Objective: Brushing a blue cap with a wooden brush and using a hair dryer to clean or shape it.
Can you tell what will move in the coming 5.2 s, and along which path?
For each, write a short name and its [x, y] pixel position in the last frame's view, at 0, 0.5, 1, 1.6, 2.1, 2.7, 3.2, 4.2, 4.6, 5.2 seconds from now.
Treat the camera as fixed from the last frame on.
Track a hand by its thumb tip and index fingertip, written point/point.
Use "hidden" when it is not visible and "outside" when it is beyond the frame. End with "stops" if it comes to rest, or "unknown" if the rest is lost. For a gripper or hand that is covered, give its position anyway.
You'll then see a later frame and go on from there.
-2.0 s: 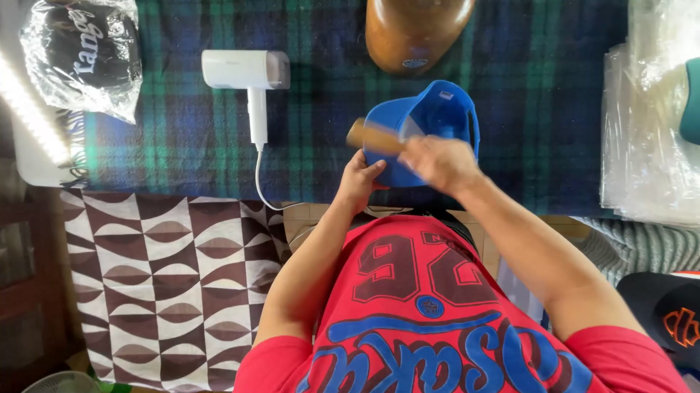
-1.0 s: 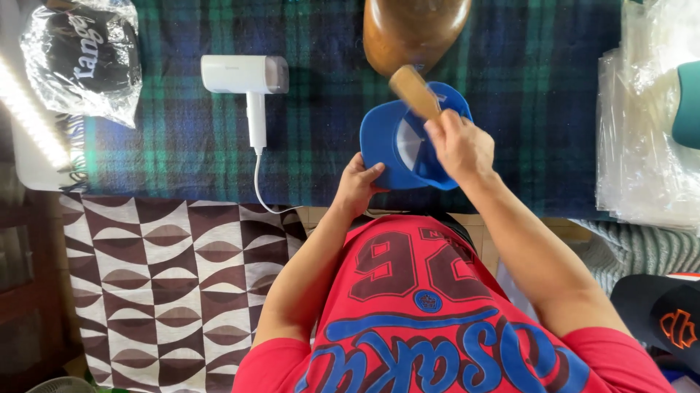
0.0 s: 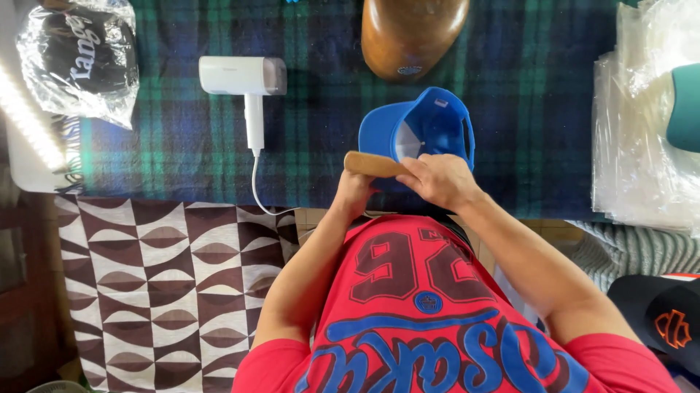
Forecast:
blue baseball cap: [418, 133] [421, 133] [410, 138] [411, 141] [413, 142] [413, 142] [407, 126] [376, 119] stops
wooden brush: [377, 166] [371, 142] [399, 113] [400, 112] [444, 98] [417, 107] [415, 139] [434, 126] [402, 171] [413, 167]
left hand: [378, 170]/[378, 162] [383, 164]/[379, 156] [379, 161]/[376, 154] [381, 164]/[377, 155] [379, 163]/[375, 152] [382, 164]/[379, 156] [383, 173]/[372, 158] [365, 135]/[363, 140] stops
right hand: [395, 176]/[408, 166] [397, 159]/[406, 153] [409, 140]/[428, 143] [415, 140]/[436, 142] [443, 127]/[459, 130] [419, 138]/[443, 140] [425, 161]/[446, 163] [437, 153]/[455, 163] [412, 186]/[432, 187] [423, 179]/[441, 182]

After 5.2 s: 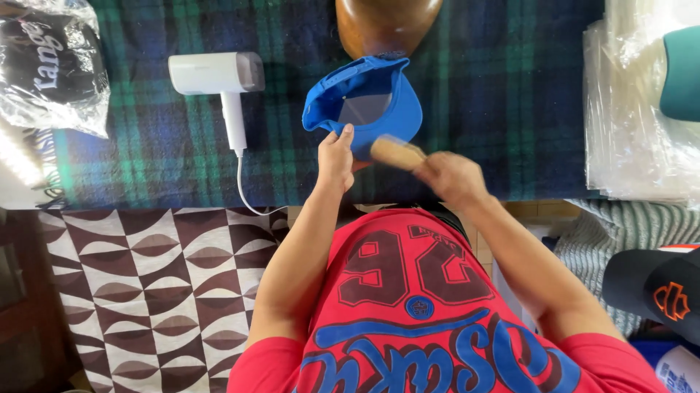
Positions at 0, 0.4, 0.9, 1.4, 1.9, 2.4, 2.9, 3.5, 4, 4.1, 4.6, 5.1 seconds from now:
blue baseball cap: [364, 106] [364, 110] [370, 108] [371, 107] [367, 107] [372, 112] [377, 111] [408, 119] [405, 107] stops
wooden brush: [402, 156] [436, 108] [413, 142] [401, 165] [422, 130] [427, 106] [445, 105] [427, 121] [409, 121] [385, 131] [423, 114] [384, 131]
left hand: [346, 128]/[346, 130] [351, 128]/[350, 129] [354, 133]/[350, 134] [354, 129]/[352, 130] [350, 129]/[351, 131] [363, 142]/[361, 141] [367, 136]/[361, 132] [383, 153]/[380, 155] [377, 146]/[372, 149] [376, 147]/[372, 148] [379, 146]/[373, 149] [373, 150]/[366, 151]
right hand: [414, 168]/[433, 170] [441, 134]/[456, 144] [426, 160]/[443, 163] [416, 177]/[435, 176] [429, 152]/[448, 154] [434, 130]/[451, 135] [449, 132]/[466, 134] [434, 140]/[442, 136] [418, 141]/[419, 128] [403, 153]/[401, 140] [434, 137]/[433, 126] [405, 144]/[400, 131]

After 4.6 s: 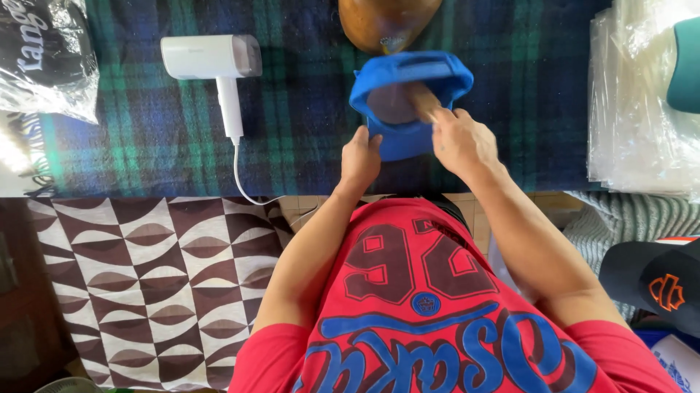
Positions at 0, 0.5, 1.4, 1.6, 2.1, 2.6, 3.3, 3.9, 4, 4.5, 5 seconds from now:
wooden brush: [425, 104] [386, 121] [404, 125] [426, 104] [400, 94] [403, 125] [430, 112] [411, 116] [422, 90] [407, 115] [433, 104]
right hand: [437, 128]/[436, 117] [407, 134]/[402, 122] [415, 125]/[413, 123] [453, 111]/[447, 103] [421, 109]/[420, 98] [421, 136]/[425, 134] [445, 115]/[446, 115] [432, 114]/[430, 116] [436, 109]/[438, 104] [418, 129]/[424, 130] [441, 126]/[446, 122]

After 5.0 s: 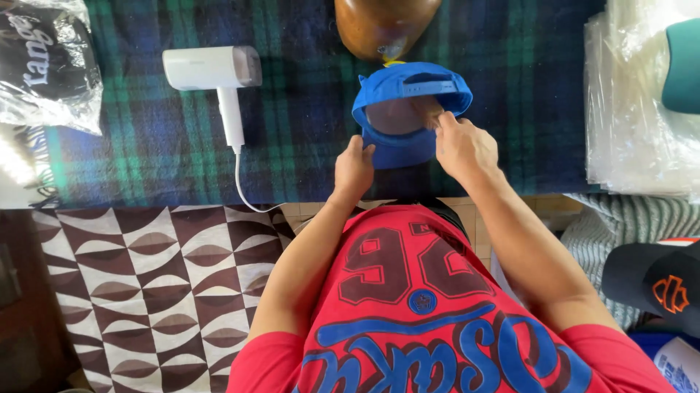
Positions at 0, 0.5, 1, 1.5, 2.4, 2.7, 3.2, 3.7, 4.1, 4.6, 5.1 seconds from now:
blue baseball cap: [408, 112] [402, 94] [390, 100] [380, 95] [396, 99] [393, 100] [391, 102] [391, 102] [384, 104] [382, 100] [386, 106]
wooden brush: [431, 110] [410, 104] [430, 115] [415, 113] [405, 115] [410, 111] [422, 115] [435, 113] [430, 116] [397, 143] [425, 99]
left hand: [371, 147]/[363, 151] [374, 115]/[372, 103] [355, 129]/[317, 115] [343, 132]/[337, 123] [355, 132]/[352, 125] [352, 133]/[346, 126] [350, 135]/[346, 129] [346, 132]/[343, 129] [342, 134]/[339, 132] stops
right hand: [440, 132]/[444, 128] [424, 135]/[425, 123] [444, 133]/[444, 126] [429, 144]/[432, 126] [411, 145]/[426, 139] [414, 140]/[432, 139] [429, 151]/[436, 154] [441, 140]/[453, 147] [435, 144]/[450, 148] [410, 169]/[417, 167] [435, 120]/[448, 125]

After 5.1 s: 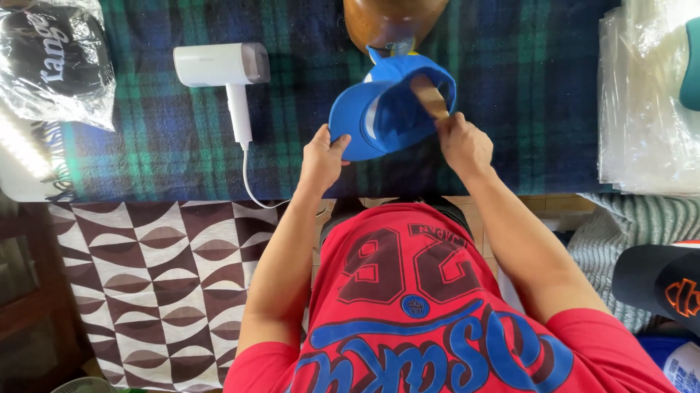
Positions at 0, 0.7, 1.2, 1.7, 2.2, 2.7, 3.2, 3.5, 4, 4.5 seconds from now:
blue baseball cap: [392, 107] [397, 114] [397, 105] [388, 104] [402, 98] [412, 91] [414, 88] [412, 89] [412, 88] [422, 87]
wooden brush: [431, 99] [437, 113] [393, 129] [427, 123] [424, 152] [431, 100] [390, 145] [386, 148] [406, 123] [413, 139]
left hand: [345, 135]/[342, 130] [351, 145]/[349, 146] [356, 141]/[355, 139] [350, 129]/[346, 128] [398, 64]/[390, 29] [409, 66]/[407, 35] [404, 47]/[402, 34] [404, 47]/[402, 35] [404, 55]/[402, 42] [424, 60]/[421, 41]
right hand: [441, 120]/[454, 126] [446, 136]/[461, 141] [401, 160]/[404, 157] [443, 159]/[446, 160] [443, 177]/[445, 165] [447, 122]/[451, 110] [409, 158]/[415, 155] [400, 160]/[407, 153] [415, 139]/[426, 129] [432, 156]/[441, 159]

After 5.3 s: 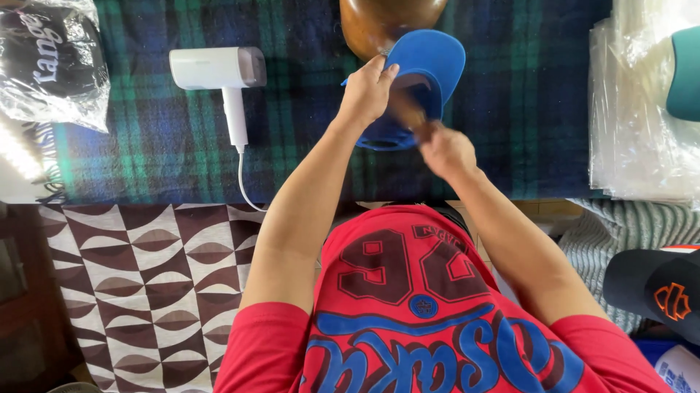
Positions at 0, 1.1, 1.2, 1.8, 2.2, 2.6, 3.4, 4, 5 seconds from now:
blue baseball cap: [410, 91] [417, 95] [418, 92] [417, 92] [416, 95] [415, 94] [412, 92] [425, 86] [403, 75]
wooden brush: [411, 114] [426, 118] [426, 113] [409, 130] [413, 153] [430, 107] [438, 115] [423, 124] [439, 107]
left hand: [395, 65]/[386, 83] [406, 69]/[398, 84] [407, 71]/[399, 87] [399, 69]/[390, 89] [396, 68]/[387, 88] [397, 70]/[387, 89] [398, 71]/[388, 88] [419, 58]/[412, 65] [350, 91]/[349, 94]
right hand: [421, 136]/[428, 134] [440, 141]/[453, 130] [438, 130]/[446, 130] [418, 146]/[437, 154] [432, 167]/[440, 159] [443, 129]/[447, 125] [446, 143]/[452, 126] [436, 144]/[438, 125] [447, 135]/[454, 133]

